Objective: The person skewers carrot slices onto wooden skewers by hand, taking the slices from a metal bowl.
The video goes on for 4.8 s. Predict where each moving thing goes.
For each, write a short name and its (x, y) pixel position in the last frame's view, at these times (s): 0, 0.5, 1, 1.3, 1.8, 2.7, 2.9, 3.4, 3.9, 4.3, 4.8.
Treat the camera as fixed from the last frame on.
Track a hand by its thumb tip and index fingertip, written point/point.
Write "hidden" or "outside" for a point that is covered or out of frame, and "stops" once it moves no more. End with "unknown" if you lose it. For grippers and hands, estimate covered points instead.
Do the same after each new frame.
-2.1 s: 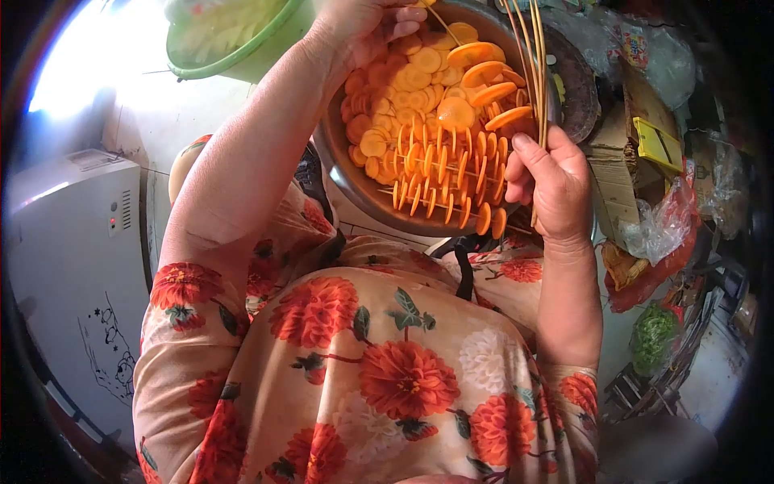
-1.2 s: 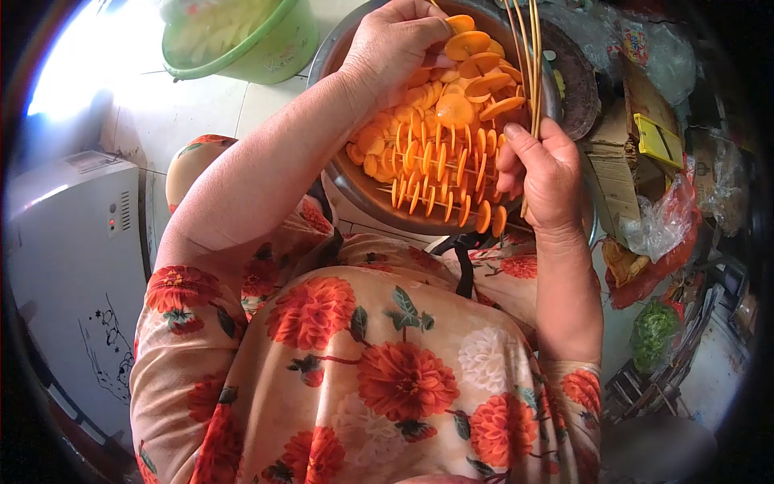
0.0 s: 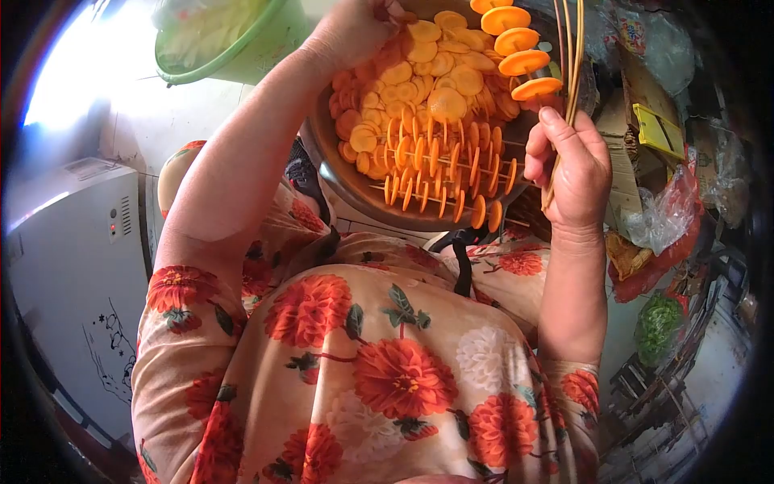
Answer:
wooden skewer with carrot slices: (516, 41) (514, 39) (502, 41) (488, 45) (479, 52) (463, 54) (469, 52) (495, 48) (540, 42) (525, 41) (535, 40)
bunch of bare wooden skewers: (572, 73) (571, 69) (560, 70) (549, 72) (540, 78) (527, 78) (533, 78) (557, 80) (595, 80) (584, 74) (593, 79)
left hand: (399, 36)/(395, 15) (383, 47)/(385, 27) (417, 45)/(402, 41) (394, 19)/(385, 14) (361, 54)/(361, 41) (405, 79)/(401, 58) (434, 40)/(431, 42) (423, 4)/(426, 20) (462, 89)/(469, 68) (470, 111)/(491, 102) (411, 64)/(419, 57)
right hand: (550, 110)/(541, 115) (551, 109)/(539, 114) (539, 109)/(529, 114) (531, 110)/(522, 118) (522, 115)/(512, 125) (510, 115)/(499, 122) (515, 115)/(505, 121) (537, 113)/(526, 119) (571, 110)/(559, 112) (561, 112)/(548, 114) (572, 113)/(556, 114)

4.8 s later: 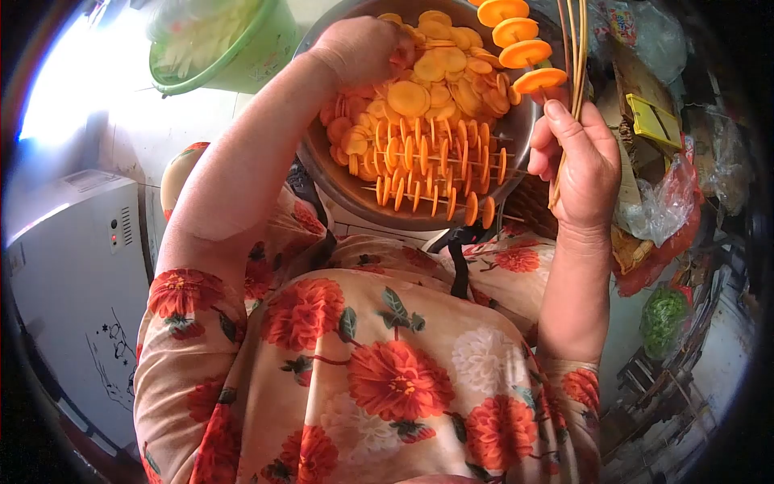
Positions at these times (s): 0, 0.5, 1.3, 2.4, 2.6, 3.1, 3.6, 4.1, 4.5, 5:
wooden skewer with carrot slices: (516, 33) (523, 38) (499, 42) (463, 60) (461, 60) (504, 43) (511, 45) (541, 60) (557, 69) (549, 65)
bunch of bare wooden skewers: (578, 68) (581, 75) (560, 74) (526, 67) (525, 68) (565, 71) (571, 79) (590, 84) (597, 97) (591, 93)
round carrot slice: hidden hidden (470, 9) (431, 25) (429, 25) (475, 8) hidden hidden hidden hidden
round carrot slice: hidden hidden (415, 51) outside (397, 1) (395, 28) hidden hidden hidden hidden
left hand: (398, 66)/(406, 58) (451, 57)/(452, 40) (410, 48)/(407, 43) outside outside (392, 29)/(391, 21) (417, 45)/(419, 25) (404, 44)/(401, 28) (481, 108)/(511, 94) (451, 72)/(470, 59)
right hand: (557, 104)/(542, 107) (561, 108)/(546, 108) (543, 108)/(530, 111) (514, 121)/(509, 129) (512, 120)/(506, 126) (547, 108)/(534, 111) (552, 112)/(539, 115) (569, 108)/(557, 111) (580, 110)/(563, 109) (572, 106)/(556, 108)

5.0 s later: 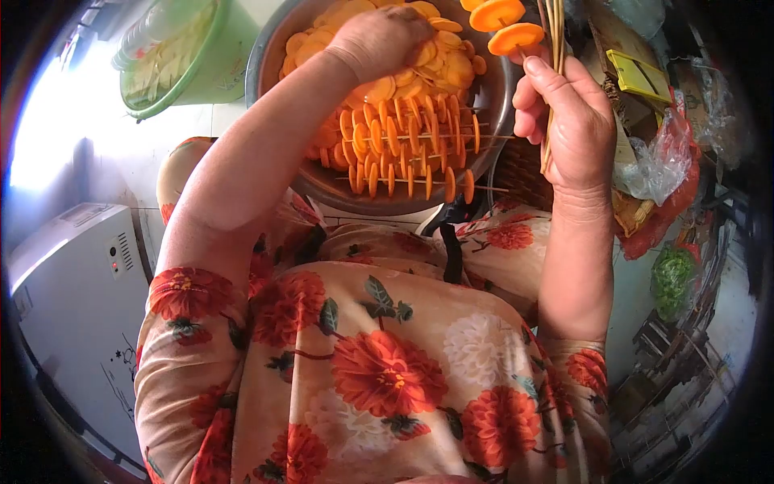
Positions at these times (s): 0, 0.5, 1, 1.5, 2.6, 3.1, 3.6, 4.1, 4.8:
wooden skewer with carrot slices: (503, 21) (503, 18) (494, 15) (483, 11) (384, 15) (373, 22) (376, 21) (389, 6) (369, 31)
bunch of bare wooden skewers: (556, 44) (558, 42) (553, 38) (545, 35) (460, 15) (446, 9) (444, 13) (464, 9) (445, 24)
round carrot slice: hidden hidden hidden hidden outside outside outside outside (328, 6)
round carrot slice: hidden hidden hidden (372, 9) outside outside outside outside (308, 0)
left hand: (411, 50)/(429, 33) (448, 66)/(465, 49) (414, 59)/(436, 50) (366, 13)/outside outside outside outside outside (310, 30)/(306, 30)
right hand: (537, 61)/(520, 66) (539, 59)/(521, 62) (534, 58)/(516, 62) (525, 55)/(511, 64) (452, 66)/(445, 77) (443, 74)/(431, 73) (437, 76)/(429, 80) (453, 64)/(448, 75) (442, 81)/(433, 87)

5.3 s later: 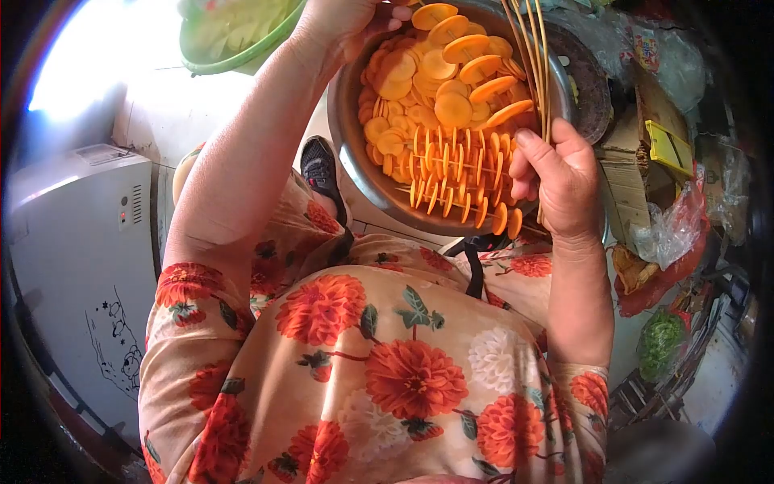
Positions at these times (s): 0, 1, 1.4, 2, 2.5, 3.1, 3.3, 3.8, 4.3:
wooden skewer with carrot slices: (480, 68) (488, 61) (514, 55) (517, 64) (519, 71) (510, 72) (510, 74) (500, 75) (492, 76)
bunch of bare wooden skewers: (541, 80) (548, 81) (572, 85) (572, 90) (572, 94) (565, 96) (563, 96) (559, 98) (555, 97)
round carrot slice: (449, 30) (462, 23) hidden hidden hidden hidden hidden hidden hidden
left hand: outside outside (425, 57)/(419, 46) (394, 113)/(393, 96) (406, 113)/(401, 107) (424, 120)/(431, 99) (423, 115)/(424, 101) (403, 98)/(402, 87) (399, 130)/(400, 121)
right hand: (524, 132)/(514, 134) (528, 127)/(518, 129) (552, 123)/(541, 125) unknown

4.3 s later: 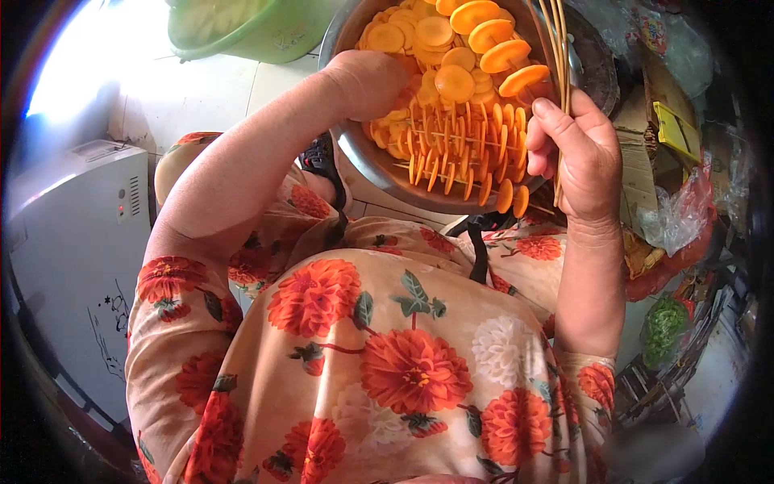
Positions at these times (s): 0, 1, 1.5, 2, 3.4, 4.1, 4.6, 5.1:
wooden skewer with carrot slices: (493, 40) (460, 16) (461, 23) (458, 25) outside (472, 20) (479, 36) (476, 90)
bunch of bare wooden skewers: (562, 63) (544, 43) (542, 51) (537, 50) (583, 26) (557, 37) (563, 50) (585, 65)
round carrot slice: hidden outside outside (437, 1) outside outside (468, 21) hidden
round carrot slice: (409, 85) outside outside outside outside outside hidden hidden
left hand: (395, 103)/(397, 94) outside outside outside outside outside outside unknown
right hand: (545, 102)/(533, 107) (531, 101)/(520, 101) (523, 107)/(515, 108) (518, 108)/(511, 113) (557, 108)/(542, 112) (533, 117)/(524, 116) (538, 118)/(526, 117) unknown

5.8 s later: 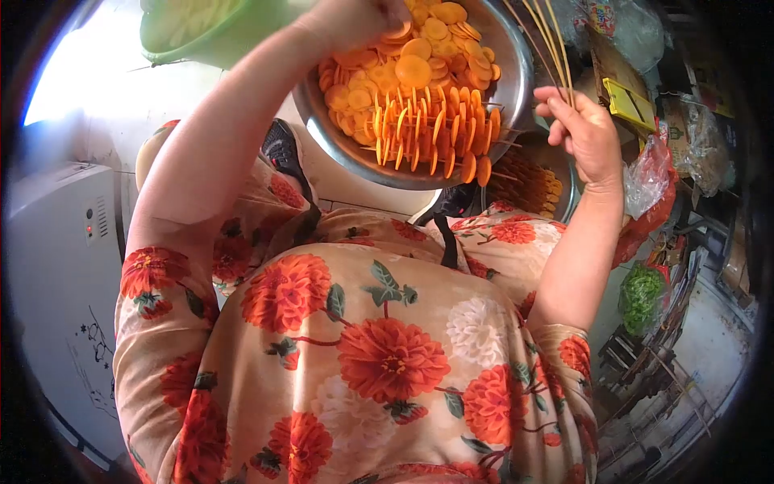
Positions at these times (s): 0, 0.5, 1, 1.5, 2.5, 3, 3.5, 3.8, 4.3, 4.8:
bunch of bare wooden skewers: (559, 54) (514, 42) (501, 25) (499, 26) (508, 14) (551, 22) (553, 25) (552, 29) (547, 15) hidden
single wooden skewer: (530, 42) (461, 30) (448, 21) (442, 17) (451, 3) (500, 7) (500, 12) (493, 11) (495, 19) hidden
round carrot slice: hidden hidden outside outside outside (519, 52) (522, 64) (520, 68) (517, 65) hidden
left hand: (400, 24)/(400, 18) (408, 58)/(408, 47) outside outside (447, 2)/outside (619, 42)/(579, 41) unknown
right hand: (548, 102)/(536, 99) (507, 76)/(491, 79) (493, 73)/(484, 78) (492, 76)/(482, 80) (499, 64)/(486, 70) (530, 68)/(515, 72) (533, 81)/(520, 76) (533, 86)/(518, 79) (531, 78)/(516, 81) (543, 96)/(530, 95)

